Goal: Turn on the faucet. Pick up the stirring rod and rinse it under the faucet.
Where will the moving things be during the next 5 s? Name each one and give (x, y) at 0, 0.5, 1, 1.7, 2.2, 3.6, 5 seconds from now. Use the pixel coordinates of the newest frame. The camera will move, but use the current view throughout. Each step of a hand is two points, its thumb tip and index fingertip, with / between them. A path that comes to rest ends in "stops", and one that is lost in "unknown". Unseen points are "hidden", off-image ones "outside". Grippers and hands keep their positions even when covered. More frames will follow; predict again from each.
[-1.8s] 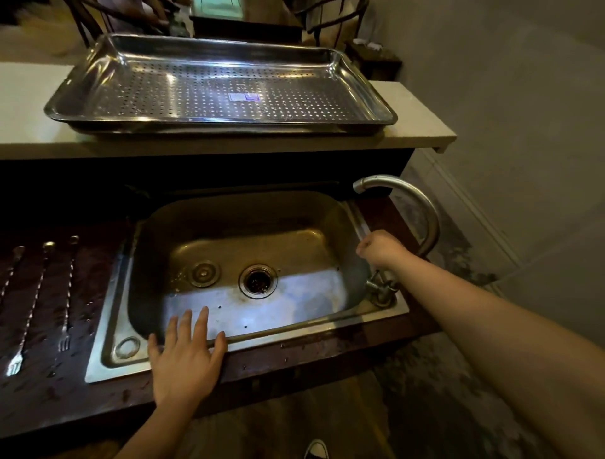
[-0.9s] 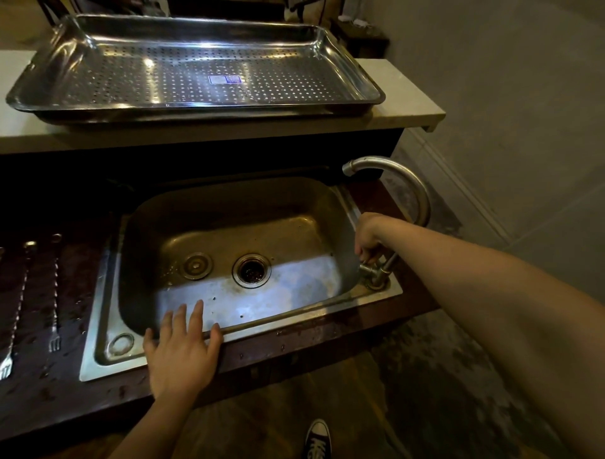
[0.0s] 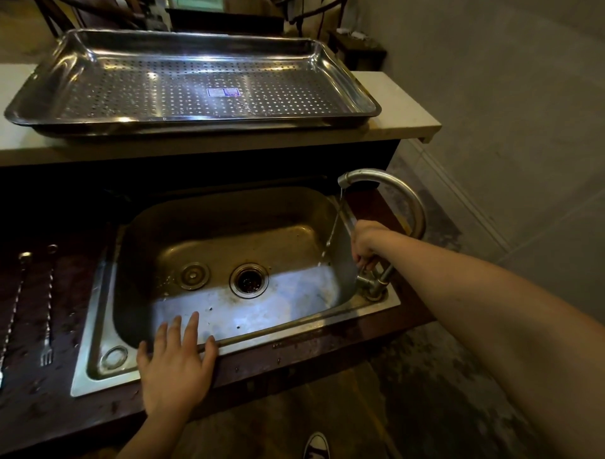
twisted metal stirring rod: (49, 305) (49, 305) (49, 305) (49, 305) (49, 305) (52, 294) (149, 289)
left hand: (211, 338)/(193, 317) (211, 338)/(192, 315) (189, 344)/(169, 320) (69, 361)/(49, 343) (38, 330)/(39, 327) (66, 308)/(42, 325) (135, 331)/(134, 326)
right hand: (355, 256)/(359, 260) (348, 262)/(354, 262) (259, 288)/(265, 287) (159, 345)/(169, 339) (156, 344)/(167, 336) (165, 353)/(169, 353) (200, 301)/(193, 308)

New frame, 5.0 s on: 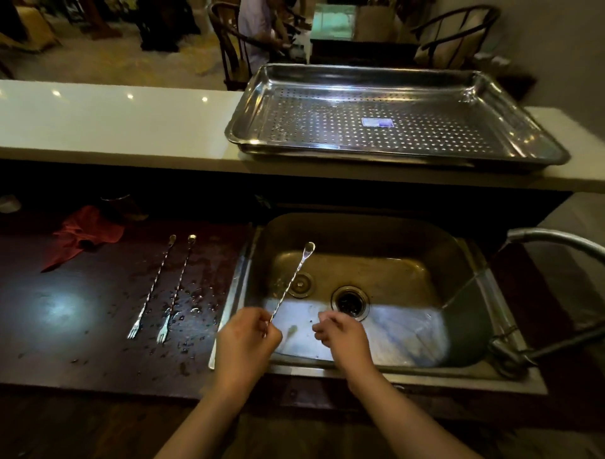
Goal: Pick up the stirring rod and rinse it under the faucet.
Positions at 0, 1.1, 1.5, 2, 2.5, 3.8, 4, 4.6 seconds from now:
twisted metal stirring rod: (285, 294) (395, 323) (414, 316) (415, 315) (412, 310) (402, 309) (401, 306) (409, 304)
left hand: (269, 329)/(270, 325) (368, 364)/(378, 343) (394, 344)/(402, 334) (398, 341)/(409, 335) (392, 332)/(404, 329) (386, 324)/(397, 318) (384, 321)/(396, 313) (395, 312)/(402, 310)
right hand: (321, 317)/(314, 322) (433, 298)/(431, 298) (453, 293)/(456, 289) (447, 292)/(449, 287) (453, 286)/(444, 280) (452, 282)/(448, 286) (448, 282)/(444, 281) (452, 279)/(447, 280)

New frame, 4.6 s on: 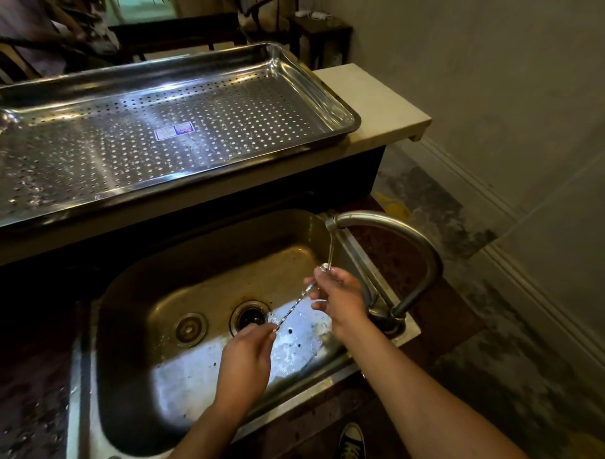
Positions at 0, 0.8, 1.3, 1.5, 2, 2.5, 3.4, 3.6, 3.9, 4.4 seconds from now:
twisted metal stirring rod: (285, 316) (292, 316) (292, 306) (289, 308) (300, 305) (313, 288) (319, 260) (308, 272) (296, 288) (286, 300)
left hand: (272, 335)/(279, 329) (277, 329)/(291, 331) (283, 320)/(288, 314) (276, 326)/(283, 320) (292, 318)/(297, 314) (312, 296)/(312, 295) (308, 250)/(316, 245) (284, 265)/(291, 266) (282, 297)/(287, 292) (251, 317)/(261, 314)
right hand: (315, 271)/(314, 272) (321, 268)/(316, 270) (331, 254)/(322, 259) (311, 272)/(313, 275) (320, 265)/(306, 272) (318, 260)/(310, 262) (325, 265)/(318, 256) (326, 277)/(334, 271) (309, 271)/(314, 268) (319, 271)/(311, 275)

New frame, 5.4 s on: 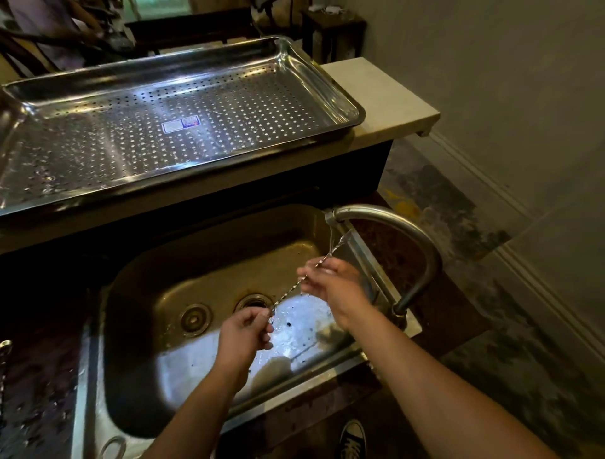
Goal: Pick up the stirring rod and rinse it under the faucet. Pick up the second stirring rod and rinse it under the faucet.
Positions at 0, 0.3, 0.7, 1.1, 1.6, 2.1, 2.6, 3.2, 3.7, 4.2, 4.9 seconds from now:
twisted metal stirring rod: (294, 287) (309, 283) (314, 277) (274, 287) (209, 334) (193, 344) (176, 355) stops
twisted metal stirring rod: (2, 393) (2, 393) (2, 393) (2, 393) (2, 393) (2, 393) (2, 393) (2, 393) (2, 393) outside outside
left hand: (266, 314)/(272, 317) (286, 312)/(294, 312) (275, 307)/(279, 305) (226, 301)/(223, 294) (212, 347)/(209, 337) (146, 434)/(141, 417) (141, 431)/(108, 398) (127, 428)/(105, 400) outside outside (5, 424)/outside
right hand: (306, 269)/(308, 265) (333, 242)/(324, 251) (300, 278)/(302, 275) (311, 276)/(314, 268) (232, 350)/(229, 358) (185, 358)/(185, 359) (171, 397)/(169, 397) (168, 418)/(181, 413) (166, 419)/(182, 420) (165, 418)/(180, 421) (170, 417)/(187, 418)

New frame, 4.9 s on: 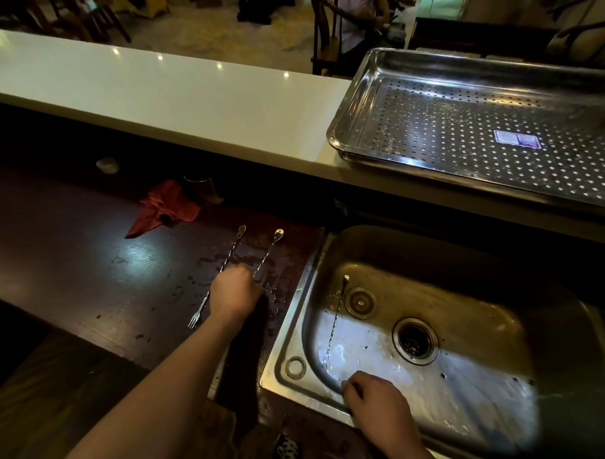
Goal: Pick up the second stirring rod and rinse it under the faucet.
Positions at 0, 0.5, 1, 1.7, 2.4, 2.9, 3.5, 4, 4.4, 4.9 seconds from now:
twisted metal stirring rod: (253, 276) (295, 288) (353, 320) (440, 379) (488, 393) (488, 389) (501, 385) stops
left hand: (250, 288)/(243, 287) (291, 300)/(284, 299) (343, 328)/(340, 324) (432, 382)/(433, 376) (478, 400)/(465, 404) (475, 396)/(469, 402) (480, 389)/(477, 398) (504, 395)/(490, 402) (502, 394)/(489, 402) (482, 398)/(488, 407)
right hand: (345, 380)/(351, 391) (346, 381)/(352, 389) (377, 370)/(372, 379) (487, 361)/(476, 365) (553, 389)/(541, 391) (548, 385)/(552, 381) (567, 381)/(577, 379) (566, 383)/(580, 386) (560, 384)/(578, 380) (580, 381)/(579, 379)

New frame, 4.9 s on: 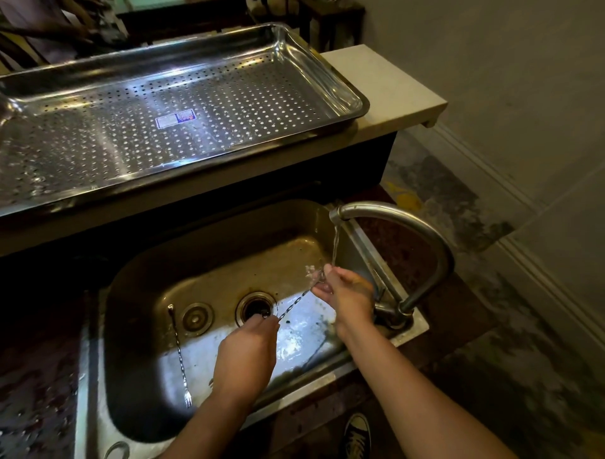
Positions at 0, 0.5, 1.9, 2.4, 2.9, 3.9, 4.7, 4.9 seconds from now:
twisted metal stirring rod: (282, 316) (281, 320) (289, 306) (306, 295) (306, 297) (327, 250) (312, 263) (300, 273)
left hand: (269, 339)/(272, 344) (275, 329)/(274, 345) (281, 317)/(291, 319) (301, 308)/(306, 310) (301, 312)/(307, 313) (333, 264)/(338, 259) (282, 255)/(287, 252) (274, 263)/(278, 259)
right hand: (323, 270)/(324, 269) (319, 277)/(315, 270) (319, 256)/(315, 260) (333, 242)/(324, 243) (324, 248)/(317, 250) (331, 252)/(325, 248) (335, 273)/(330, 265) (326, 272)/(329, 266)

